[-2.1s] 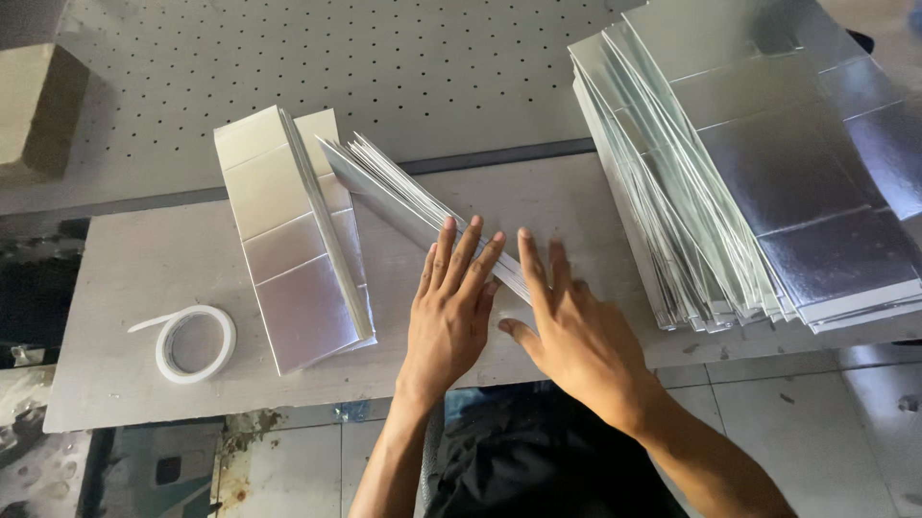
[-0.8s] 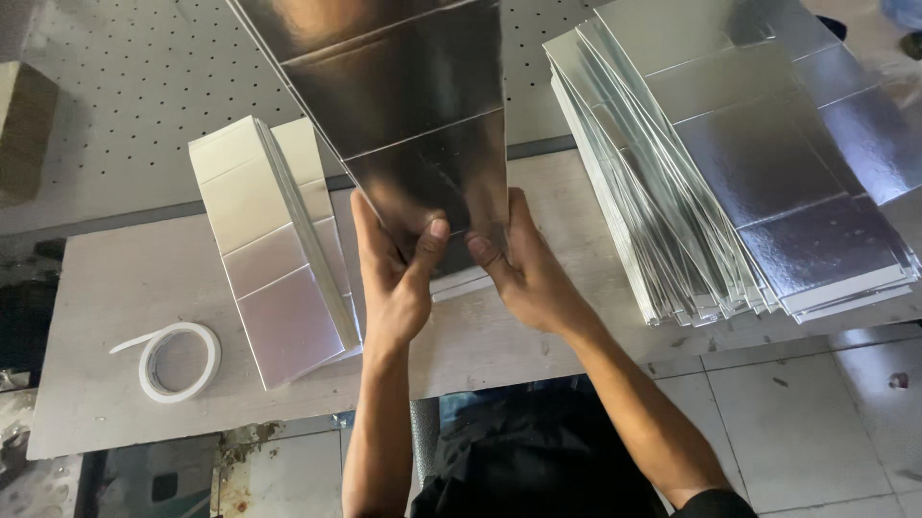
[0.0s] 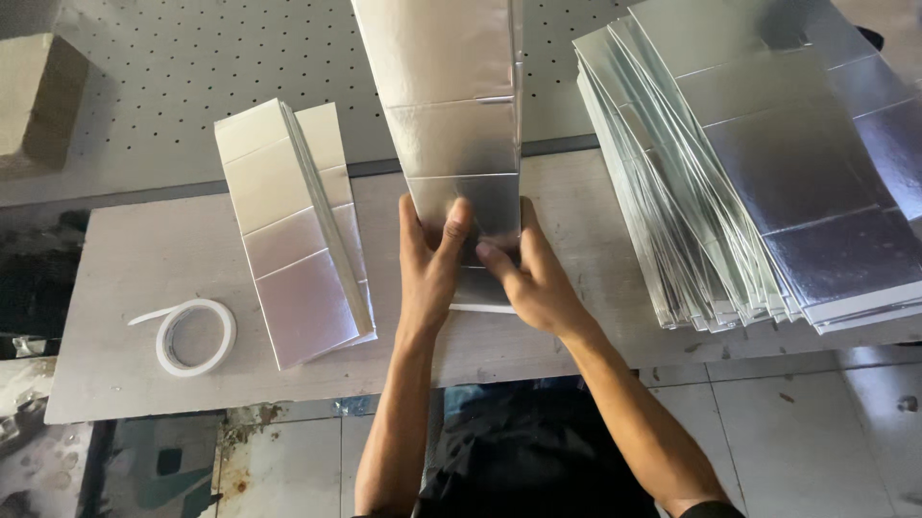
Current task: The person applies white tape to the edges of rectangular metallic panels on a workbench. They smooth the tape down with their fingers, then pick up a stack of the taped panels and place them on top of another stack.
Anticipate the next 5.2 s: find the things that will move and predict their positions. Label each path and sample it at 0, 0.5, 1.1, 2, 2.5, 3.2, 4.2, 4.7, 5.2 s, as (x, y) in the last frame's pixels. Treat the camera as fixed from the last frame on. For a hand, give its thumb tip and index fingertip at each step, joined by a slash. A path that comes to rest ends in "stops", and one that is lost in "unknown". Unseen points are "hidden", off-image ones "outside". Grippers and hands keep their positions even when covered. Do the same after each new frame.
stack of taped silver panels: (454, 129) (468, 137) (455, 118) (476, 172) (485, 202) (495, 221) (821, 162) (823, 165) (787, 159)
left hand: (468, 211)/(449, 199) (463, 228)/(432, 189) (465, 214)/(425, 161) (473, 222)/(469, 208) (473, 273)/(478, 241) (518, 308)/(503, 279) (528, 359)/(543, 323) (497, 354)/(515, 322) (353, 360)/(360, 340)
right hand: (485, 250)/(489, 217) (478, 239)/(494, 167) (471, 231)/(518, 129) (494, 198)/(491, 205) (492, 215)/(516, 190) (538, 272)/(544, 216) (896, 197)/(902, 135) (897, 202)/(889, 146) (759, 402)/(770, 355)

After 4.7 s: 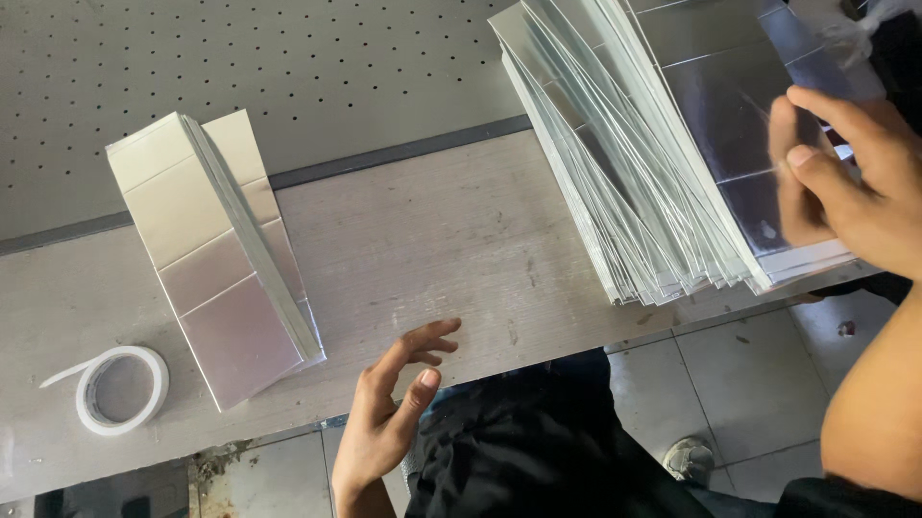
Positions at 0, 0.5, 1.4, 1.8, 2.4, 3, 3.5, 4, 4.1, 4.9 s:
stack of taped silver panels: (742, 122) (697, 127) hidden hidden hidden hidden hidden hidden hidden hidden
stack of untaped silver panels: (209, 256) (209, 256) (209, 256) (201, 248) (234, 269) (286, 337) (386, 301) (337, 253) (317, 245) (380, 251)
left hand: (434, 368)/(454, 328) (281, 398)/(289, 373) (189, 375)/(157, 351) (181, 384)/(151, 360) (189, 387)/(184, 349) (187, 417)/(205, 396) (422, 497)/(425, 483) (342, 471)/(364, 386) (338, 437)/(358, 370) (468, 468)/(498, 454)
right hand: (810, 153)/(798, 98) (697, 379)/(704, 330) (270, 332)/(297, 287) (268, 319)/(287, 275) (285, 335)/(277, 285) (481, 324)/(373, 306) (435, 267)/(458, 304) (343, 188)/(366, 200) (320, 183)/(354, 195) (338, 230)/(316, 150)

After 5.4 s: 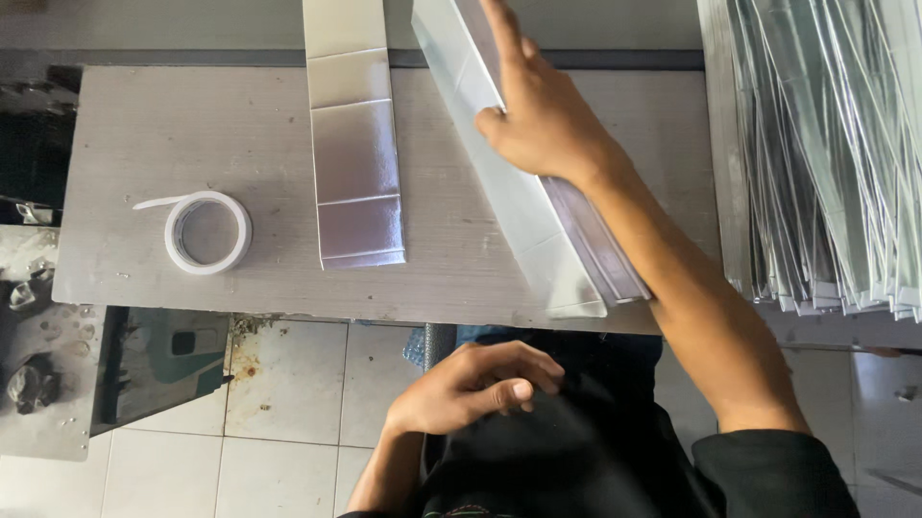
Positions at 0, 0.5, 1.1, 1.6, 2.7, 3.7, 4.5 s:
stack of untaped silver panels: (511, 165) (497, 130) stops
left hand: (530, 385)/(558, 370) (523, 318)/(512, 264) (505, 313)/(465, 256) (515, 312)/(467, 253) (500, 326)/(470, 270) (496, 317)/(469, 280) (464, 314)/(467, 285)
right hand: (489, 117)/outside (513, 106)/(530, 54) (563, 325)/(585, 247) (554, 320)/(581, 260) (546, 321)/(573, 295) (549, 312)/(573, 309) (553, 308)/(575, 307)

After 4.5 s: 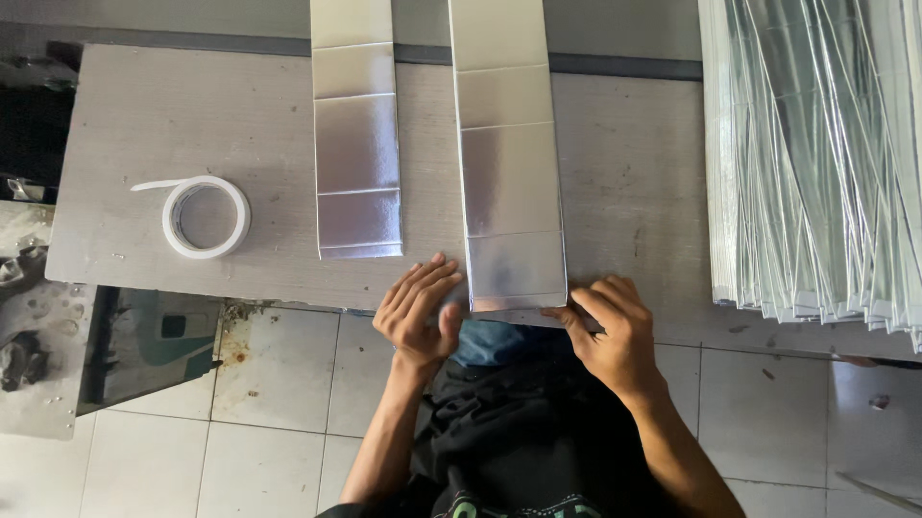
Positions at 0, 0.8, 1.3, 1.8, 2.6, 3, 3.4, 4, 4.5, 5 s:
left hand: (460, 308)/(464, 280) (454, 295)/(459, 289) (452, 278)/(462, 271) (446, 274)/(450, 255) (473, 312)/(461, 262) (483, 287)/(466, 252) (462, 279)/(443, 241) (465, 276)/(437, 240) (461, 282)/(440, 245) (466, 286)/(450, 260)
right hand: (546, 306)/(568, 306) (546, 306)/(567, 304) (546, 306)/(565, 305) (541, 307)/(568, 304) (536, 312)/(567, 262) (540, 287)/(581, 292) (519, 286)/(547, 268) (515, 283)/(558, 274) (515, 283)/(541, 249) (517, 296)/(546, 270)

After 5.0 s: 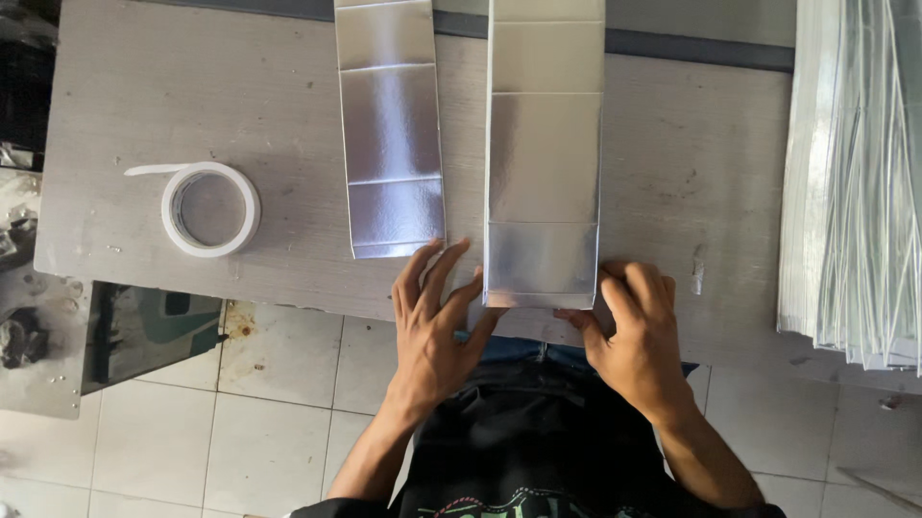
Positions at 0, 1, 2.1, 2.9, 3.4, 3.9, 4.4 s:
stack of untaped silver panels: (546, 108) (546, 108) (546, 108) (539, 109) (528, 112) stops
single creased silver panel: (389, 83) (392, 128) (557, 100) (543, 106) (530, 108) stops
left hand: (503, 304)/(486, 275) (435, 334)/(433, 261) (522, 304)/(523, 257) (506, 282)/(478, 192) (495, 274)/(450, 190) (419, 316)/(448, 242) (406, 290)/(456, 267)
right hand: (556, 314)/(591, 288) (583, 321)/(618, 257) (571, 295)/(577, 251) (627, 273)/(622, 194) (600, 284)/(586, 196) (570, 352)/(602, 260) (627, 315)/(593, 280)

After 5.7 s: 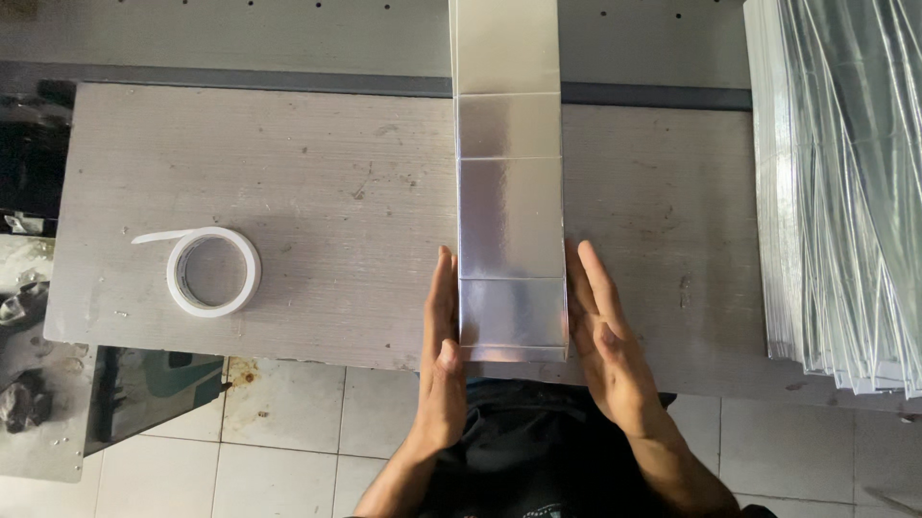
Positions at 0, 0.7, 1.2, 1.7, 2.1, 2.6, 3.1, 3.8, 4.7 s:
roll of white tape: (213, 272) (213, 272) (213, 272) (255, 273) (548, 377) (563, 447) (550, 414) (551, 412) (595, 387)
left hand: (446, 348)/(441, 257) (442, 366)/(435, 267) (437, 354)/(423, 269) (290, 299)/(278, 292) (545, 409)/(556, 402) (512, 461)/(505, 447) (441, 358)/(480, 338) (446, 354)/(478, 337) (470, 351)/(482, 337)
right hand: (600, 327)/(586, 245) (620, 316)/(573, 237) (592, 321)/(573, 242) (637, 359)/(626, 287) (630, 383)/(596, 305) (556, 452)/(527, 431) (511, 370)/(535, 389) (503, 348)/(523, 361) (559, 359)/(575, 353)

